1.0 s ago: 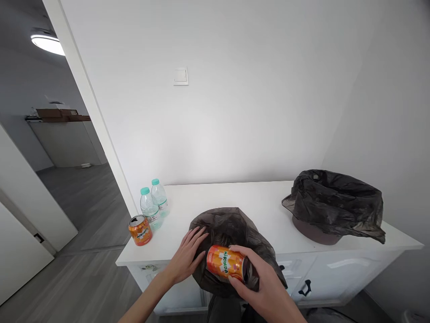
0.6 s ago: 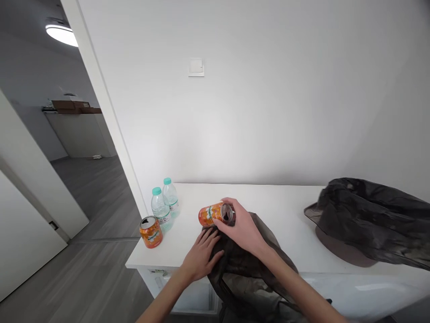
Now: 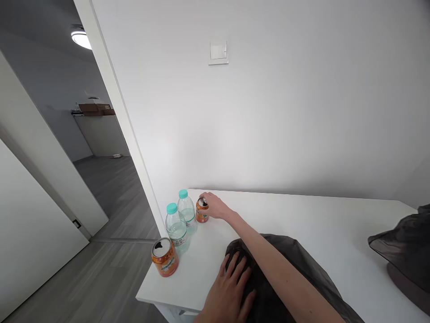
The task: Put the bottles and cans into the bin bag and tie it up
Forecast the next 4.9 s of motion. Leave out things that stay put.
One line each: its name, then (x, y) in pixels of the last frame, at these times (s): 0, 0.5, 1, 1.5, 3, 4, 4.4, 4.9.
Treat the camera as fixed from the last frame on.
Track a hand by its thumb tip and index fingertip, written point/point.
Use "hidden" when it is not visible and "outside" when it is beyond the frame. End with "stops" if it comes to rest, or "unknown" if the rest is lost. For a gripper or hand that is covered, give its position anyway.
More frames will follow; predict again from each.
spare black plastic bag: (286, 278) (279, 292) (298, 321) outside outside (357, 293) (272, 266) (278, 272)
left hand: (254, 296)/(255, 270) (254, 297)/(259, 272) (258, 297)/(265, 290) outside/(295, 321) outside/(409, 224) unknown
right hand: (200, 212)/(199, 199) (217, 219)/(211, 196) outside/(296, 269) outside outside outside/(282, 287) (286, 266)/(286, 244) (316, 316)/(304, 267)

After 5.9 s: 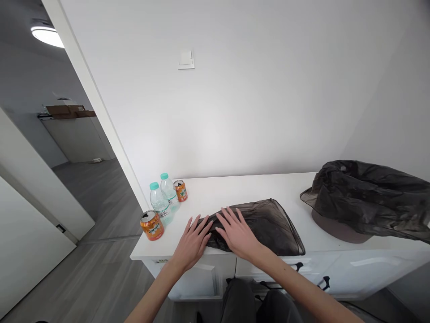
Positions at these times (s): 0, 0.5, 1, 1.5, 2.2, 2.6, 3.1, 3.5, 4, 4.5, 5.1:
spare black plastic bag: (254, 230) (242, 229) (253, 241) (258, 233) (259, 231) (255, 230) (253, 229) (251, 231) (252, 230) (270, 202) (276, 193)
left hand: (210, 238)/(216, 222) (200, 255)/(206, 234) (199, 272)/(222, 261) (258, 256)/(264, 236) (242, 230)/(244, 216) (260, 237)/(263, 221) (257, 236)/(261, 221) (244, 234)/(248, 222) (220, 226)/(219, 214) stops
right hand: (216, 230)/(213, 216) (244, 222)/(243, 211) (225, 289)/(214, 248) (264, 217)/(268, 203) (280, 241)/(271, 239) (273, 227)/(270, 220) (260, 231)/(257, 218) (261, 234)/(258, 219) (239, 244)/(241, 227) (261, 213)/(263, 202) (267, 206)/(271, 200)

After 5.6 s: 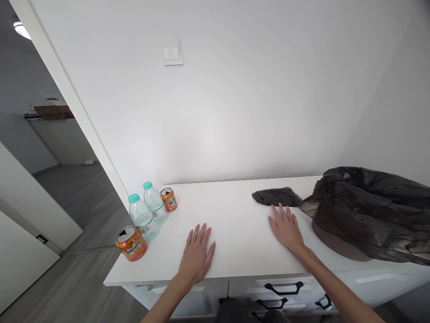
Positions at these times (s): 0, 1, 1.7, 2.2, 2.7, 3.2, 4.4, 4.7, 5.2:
right hand: (270, 217)/(273, 207) (343, 202)/(346, 202) (257, 253)/(254, 235) (249, 238)/(251, 222) (254, 222)/(258, 209) (255, 214)/(256, 204) (255, 216)/(258, 207) (256, 216)/(258, 207) (270, 235)/(259, 216)

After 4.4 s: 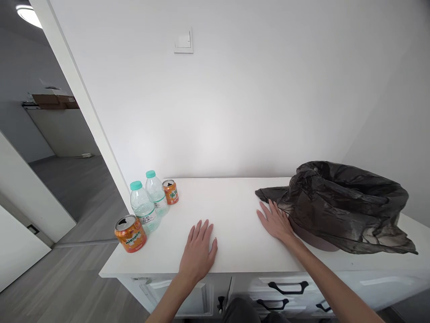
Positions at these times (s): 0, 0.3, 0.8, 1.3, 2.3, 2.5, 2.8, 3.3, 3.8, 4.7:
clear bottle with teal cap: (143, 205) (143, 205) (143, 205) (143, 205) (143, 205) (143, 208) (155, 196) (221, 176) (223, 188) (250, 194)
brown waste bin: (321, 231) (321, 231) (321, 231) (311, 229) (234, 230) stops
black bin liner: (345, 204) (345, 204) (345, 204) (318, 199) (240, 202) stops
left hand: (215, 240)/(213, 226) (214, 240)/(214, 225) (214, 240)/(213, 226) (209, 241)/(210, 227) (134, 191)/(130, 180) (139, 190)/(137, 183) (149, 184)/(148, 172) (245, 139)/(235, 134) (239, 180)/(236, 173) (151, 170)/(149, 162)
right hand: (259, 211)/(261, 203) (260, 211)/(262, 203) (282, 226)/(269, 207) (312, 197)/(306, 195) (286, 215)/(280, 216) (282, 221)/(278, 222) (279, 222)/(276, 224) (277, 222)/(274, 224) (278, 220)/(275, 224) (277, 223)/(276, 228)

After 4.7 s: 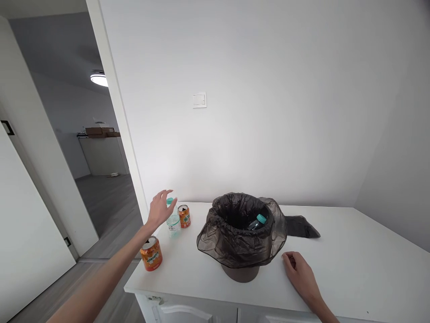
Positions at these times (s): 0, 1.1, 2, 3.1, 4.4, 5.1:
orange soda can: (184, 216) (184, 216) hidden (233, 197) (238, 223) (238, 223)
orange soda can: (150, 254) (150, 254) (150, 254) (150, 254) (188, 203) (248, 208)
clear bottle with teal cap: (173, 217) (247, 214) (247, 215) (247, 215) (247, 215) hidden
left hand: (176, 198)/(174, 191) (258, 212)/(259, 205) unknown

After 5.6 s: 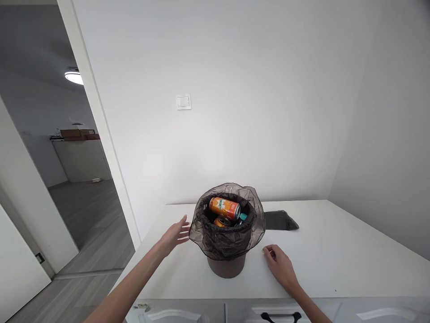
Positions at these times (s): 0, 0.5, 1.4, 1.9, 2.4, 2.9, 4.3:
orange soda can: (224, 208) (224, 208) (224, 208) (224, 208) (224, 208) (224, 208) (213, 194)
black bin liner: (226, 223) (224, 221) (228, 217) (227, 215) (225, 203) (226, 199) (224, 180)
left hand: (191, 214)/(192, 225) (198, 207)/(195, 207) (161, 211)/(158, 208) unknown
right hand: (265, 249)/(266, 255) (254, 200)/(254, 203) (301, 234)/(292, 229) (256, 220)/(258, 203) (256, 183)/(248, 183) (251, 178)/(250, 173) (257, 117)/(256, 126)

